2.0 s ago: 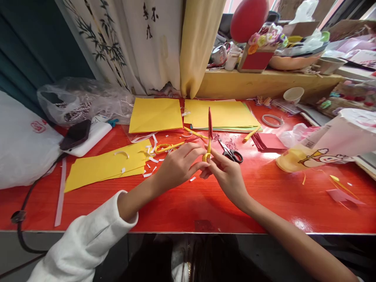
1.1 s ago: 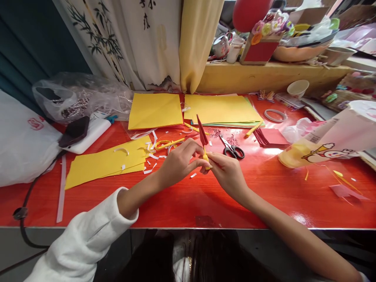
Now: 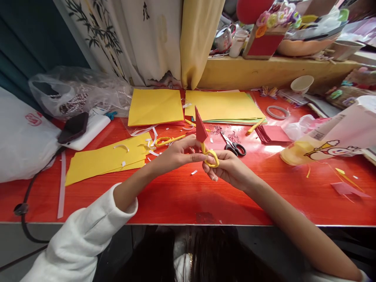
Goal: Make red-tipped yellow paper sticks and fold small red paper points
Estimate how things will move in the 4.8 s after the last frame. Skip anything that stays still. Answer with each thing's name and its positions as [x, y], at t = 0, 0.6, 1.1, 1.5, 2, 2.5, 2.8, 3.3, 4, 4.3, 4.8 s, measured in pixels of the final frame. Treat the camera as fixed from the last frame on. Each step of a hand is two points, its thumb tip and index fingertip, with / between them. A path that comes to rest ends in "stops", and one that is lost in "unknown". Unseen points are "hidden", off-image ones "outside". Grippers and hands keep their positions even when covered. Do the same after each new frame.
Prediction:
red-tipped yellow paper stick with loop: [203, 146] [204, 144] [205, 148] [204, 148] [205, 149] [204, 151] [209, 148] [206, 147] [211, 142] [206, 145] [199, 147]
left hand: [208, 157]/[207, 155] [205, 144]/[201, 157] [210, 150]/[206, 153] [210, 151]/[204, 153] [208, 153]/[205, 155] [211, 151]/[200, 157] [212, 155]/[205, 159] [213, 157]/[203, 161] [206, 149]/[202, 148] [204, 144]/[201, 146] [200, 139]/[197, 146]
right hand: [207, 160]/[206, 166] [212, 154]/[206, 147] [212, 156]/[215, 157] [216, 154]/[215, 157] [214, 158]/[205, 159] [208, 160]/[208, 165] [212, 154]/[210, 154] [213, 156]/[204, 151] [208, 151]/[205, 151] [206, 153]/[202, 153] [201, 157]/[205, 166]

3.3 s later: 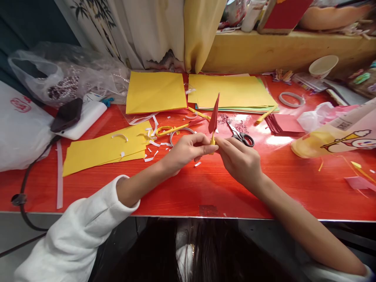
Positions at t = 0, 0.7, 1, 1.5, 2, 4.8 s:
red-tipped yellow paper stick with loop: [213, 136] [220, 131] [214, 135] [205, 137] [202, 140] [207, 151]
left hand: [221, 148]/[209, 153] [213, 139]/[207, 138] [211, 133]/[206, 136] [206, 128]/[201, 136] [208, 132]/[199, 142] [216, 145]/[212, 130]
right hand: [220, 148]/[210, 142] [214, 141]/[210, 141] [212, 143]/[207, 143] [206, 148]/[209, 158] [206, 151]/[206, 155] [265, 134]/[252, 129]

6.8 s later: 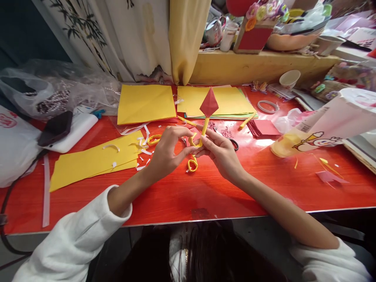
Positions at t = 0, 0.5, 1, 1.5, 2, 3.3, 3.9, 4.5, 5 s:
red-tipped yellow paper stick with loop: [206, 124] [199, 127] [196, 129] [198, 128] [192, 132] [205, 126] [205, 132] [199, 134] [200, 135]
left hand: [195, 149]/[194, 136] [197, 152]/[199, 142] [194, 150]/[196, 142] [193, 148]/[196, 142] [193, 148]/[195, 144] [194, 148]/[193, 138] [194, 154]/[199, 147] [194, 151]/[204, 144] [196, 151]/[205, 141]
right hand: [202, 138]/[194, 127] [201, 141]/[191, 134] [198, 142]/[190, 144] [200, 141]/[190, 142] [197, 145]/[186, 144] [200, 141]/[190, 135] [205, 138]/[194, 128] [199, 143]/[187, 136] [198, 147]/[190, 145]

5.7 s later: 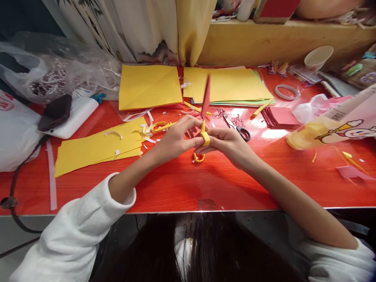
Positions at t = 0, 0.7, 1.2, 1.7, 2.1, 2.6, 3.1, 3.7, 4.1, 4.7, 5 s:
red-tipped yellow paper stick with loop: [199, 155] [199, 155] [199, 155] [199, 155] [199, 155] [199, 155] [197, 135] [199, 114] [212, 119] [204, 114] [200, 121]
red-tipped yellow paper stick with loop: [203, 125] [201, 120] [198, 119] [199, 120] [201, 125] [204, 115] [207, 117] [207, 127] stops
left hand: [203, 140]/[207, 132] [206, 133]/[205, 138] [210, 132]/[203, 137] [205, 134]/[203, 133] [201, 138]/[200, 145] [201, 135]/[198, 137] [194, 143]/[194, 144] [195, 129]/[195, 127] [204, 133]/[203, 130] [204, 138]/[202, 131] [203, 139]/[203, 135]
right hand: [203, 137]/[197, 140] [207, 129]/[204, 132] [207, 132]/[203, 130] [206, 132]/[207, 133] [206, 135]/[206, 140] [211, 127]/[210, 127] [212, 126]/[218, 125] [212, 125]/[216, 124] [211, 126]/[206, 126] [211, 128]/[206, 122] [208, 130]/[210, 136]

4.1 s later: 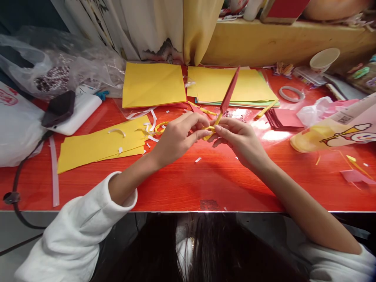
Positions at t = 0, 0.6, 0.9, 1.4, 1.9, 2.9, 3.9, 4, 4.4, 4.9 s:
red-tipped yellow paper stick with loop: [219, 118] [211, 114] [207, 120] [206, 123] [214, 130] [207, 119] [199, 127] [208, 127] [214, 130] [210, 130]
left hand: [209, 133]/[208, 130] [210, 137]/[207, 131] [208, 138]/[208, 134] [211, 139]/[205, 131] [210, 139]/[215, 129] [209, 138]/[210, 129] [207, 142]/[206, 143] [205, 141]/[201, 140] [208, 143]/[212, 132] [209, 138]/[208, 136]
right hand: [217, 126]/[211, 126] [217, 127]/[211, 121] [214, 130]/[215, 136] [209, 137]/[213, 141] [210, 138]/[216, 137] [212, 135]/[208, 123] [204, 142]/[210, 147] [207, 138]/[212, 142] [209, 139]/[218, 140] [208, 139]/[213, 140]

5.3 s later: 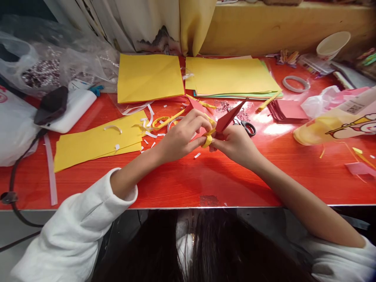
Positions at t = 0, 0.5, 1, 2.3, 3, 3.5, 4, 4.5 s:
red-tipped yellow paper stick with loop: [214, 132] [208, 126] [204, 129] [201, 119] [207, 118] [206, 141] stops
red-tipped yellow paper stick with loop: [200, 109] [200, 109] [200, 109] [200, 109] [200, 109] [200, 109] [212, 116] [217, 101]
yellow paper stick with small red tip: [175, 117] [175, 117] [175, 117] [175, 117] [175, 117] [175, 116] [172, 100] [173, 82]
left hand: [208, 138]/[210, 134] [204, 128]/[207, 133] [192, 126]/[196, 127] [204, 131]/[200, 137] [211, 126]/[204, 136] [166, 123]/[160, 123] [170, 94]/[162, 106] [167, 85]/[163, 100]
right hand: [204, 140]/[210, 146] [202, 137]/[202, 140] [201, 137]/[202, 139] [206, 131]/[207, 136] [210, 130]/[212, 133] [216, 130]/[219, 133] [215, 126]/[216, 126] [224, 115]/[223, 115]

